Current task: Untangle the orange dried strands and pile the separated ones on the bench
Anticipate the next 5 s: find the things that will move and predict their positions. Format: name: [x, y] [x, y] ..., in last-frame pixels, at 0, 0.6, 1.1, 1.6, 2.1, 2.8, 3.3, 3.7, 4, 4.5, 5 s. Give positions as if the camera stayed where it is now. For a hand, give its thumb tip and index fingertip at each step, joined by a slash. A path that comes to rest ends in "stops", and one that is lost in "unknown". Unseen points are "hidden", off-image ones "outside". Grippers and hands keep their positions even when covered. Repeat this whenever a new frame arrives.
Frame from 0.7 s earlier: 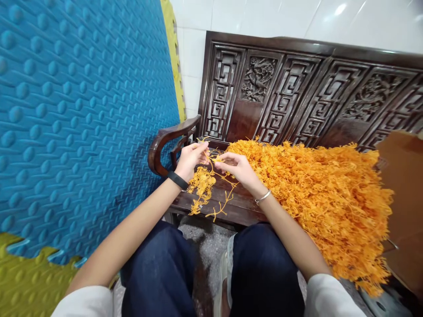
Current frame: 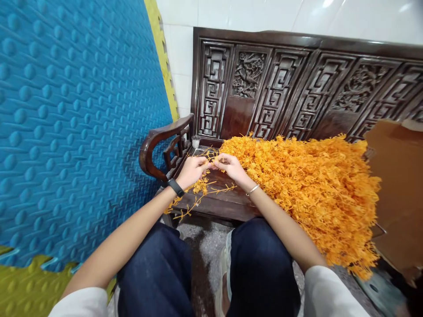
orange branching strand: [204, 180] [208, 178] [210, 178] [208, 178] [203, 181] [204, 176] [210, 175] [213, 172] [214, 172] [212, 174] [212, 176]
left hand: [213, 164]/[206, 172] [218, 154]/[216, 164] [218, 153]/[217, 164] [214, 153]/[213, 163] [203, 157]/[203, 164] [205, 160]/[205, 163] [222, 166]/[218, 167] [222, 169]/[219, 169] [224, 172]/[214, 177] [222, 168]/[218, 167] [223, 171]/[221, 171]
right hand: [211, 163]/[217, 165] [221, 151]/[224, 153] [222, 150]/[224, 152] [217, 150]/[219, 151] [233, 153]/[235, 153] [227, 157]/[228, 154] [223, 165]/[219, 157] [231, 168]/[232, 163] [233, 169]/[234, 166] [233, 171]/[233, 166] [232, 180]/[224, 177]

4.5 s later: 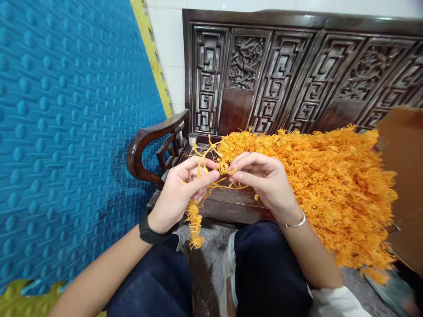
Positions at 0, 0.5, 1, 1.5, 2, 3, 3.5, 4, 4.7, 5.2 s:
orange branching strand: [208, 180] [208, 183] [202, 186] [193, 182] [186, 167] [186, 154] [197, 154] [207, 206] [212, 191] [210, 191]
left hand: [219, 173]/[215, 171] [221, 177]/[218, 177] [204, 159]/[211, 163] [190, 151]/[202, 153] [183, 163]/[190, 138] [199, 158]/[203, 138] [185, 153]/[191, 146] [203, 158]/[220, 163] [213, 169]/[212, 170] [210, 164]/[211, 165]
right hand: [233, 176]/[233, 170] [233, 188]/[222, 185] [235, 164]/[232, 161] [222, 170]/[221, 167] [221, 164]/[216, 172] [203, 169]/[206, 166] [245, 146]/[247, 137] [219, 174]/[217, 164] [220, 165]/[222, 154] [212, 174]/[212, 166]

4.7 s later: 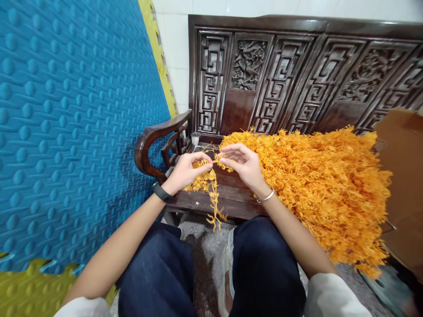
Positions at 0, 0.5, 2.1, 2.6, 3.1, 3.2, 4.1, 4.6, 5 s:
orange branching strand: [213, 185] [210, 186] [188, 191] [193, 189] [195, 188] [192, 187] [201, 157] [203, 169] [213, 175]
left hand: [214, 165]/[213, 165] [211, 160]/[212, 161] [189, 172]/[191, 174] [192, 173]/[193, 174] [192, 172]/[193, 174] [191, 170]/[191, 173] [191, 150]/[191, 151] [194, 153]/[194, 153] [208, 160]/[208, 161]
right hand: [220, 161]/[222, 151] [213, 170]/[214, 162] unknown

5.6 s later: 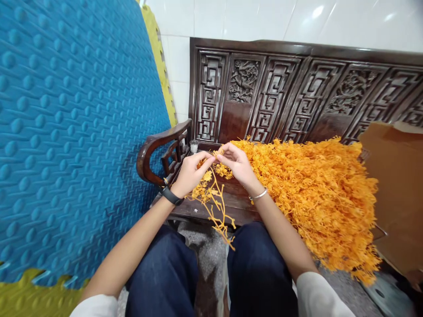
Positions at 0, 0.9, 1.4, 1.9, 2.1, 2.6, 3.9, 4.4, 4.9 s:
orange branching strand: [214, 194] [216, 189] [214, 190] [216, 188] [221, 180] [217, 178] [213, 177] [208, 162] [208, 161]
left hand: [215, 159]/[215, 165] [217, 158]/[220, 160] [216, 160]/[220, 162] [218, 156]/[220, 158] [218, 153]/[221, 155] [215, 151]/[218, 154] [200, 162]/[199, 160] [201, 161]/[201, 161] [205, 157]/[201, 159]
right hand: [216, 155]/[220, 157] [216, 153]/[221, 156] [216, 155]/[220, 157] [219, 151]/[223, 153] [220, 148]/[222, 149] [220, 145]/[220, 147] [215, 182]/[216, 182] [225, 165]/[226, 164] [249, 156]/[243, 153]

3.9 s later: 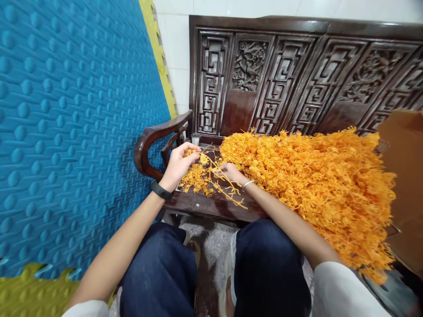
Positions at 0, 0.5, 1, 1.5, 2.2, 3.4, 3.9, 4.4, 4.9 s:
orange branching strand: [215, 172] [209, 155] [210, 154] [212, 158] [213, 161] [209, 176] [205, 172] [205, 151] [209, 144]
left hand: [200, 155]/[200, 153] [202, 154]/[202, 154] [206, 150]/[202, 152] [210, 152]/[210, 158] [216, 159]/[216, 159] [221, 165]/[225, 162] [207, 153]/[212, 150] [196, 143]/[199, 148] [193, 142]/[203, 142]
right hand: [217, 176]/[218, 176] [228, 159]/[228, 157] [255, 148]/[249, 145] [209, 161]/[208, 150] [212, 163]/[218, 157] [227, 159]/[230, 161] [243, 143]/[246, 148] [235, 149]/[236, 151] [220, 174]/[220, 170]

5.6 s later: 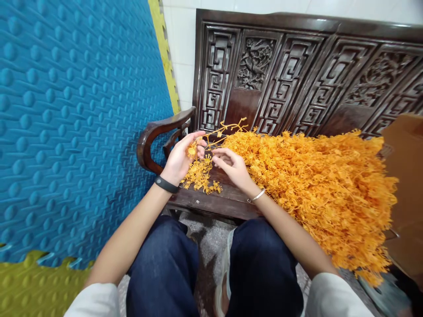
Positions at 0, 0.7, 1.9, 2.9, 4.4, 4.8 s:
orange branching strand: [211, 141] [215, 159] [211, 172] [185, 166] [189, 180] [187, 183]
left hand: [197, 134]/[206, 134] [214, 153]/[219, 136] [218, 161]/[215, 149] [206, 158]/[197, 166] [213, 174]/[209, 178] [206, 175]/[203, 179]
right hand: [214, 158]/[212, 155] [218, 154]/[219, 151] [221, 155]/[219, 151] [221, 193]/[220, 196] unknown

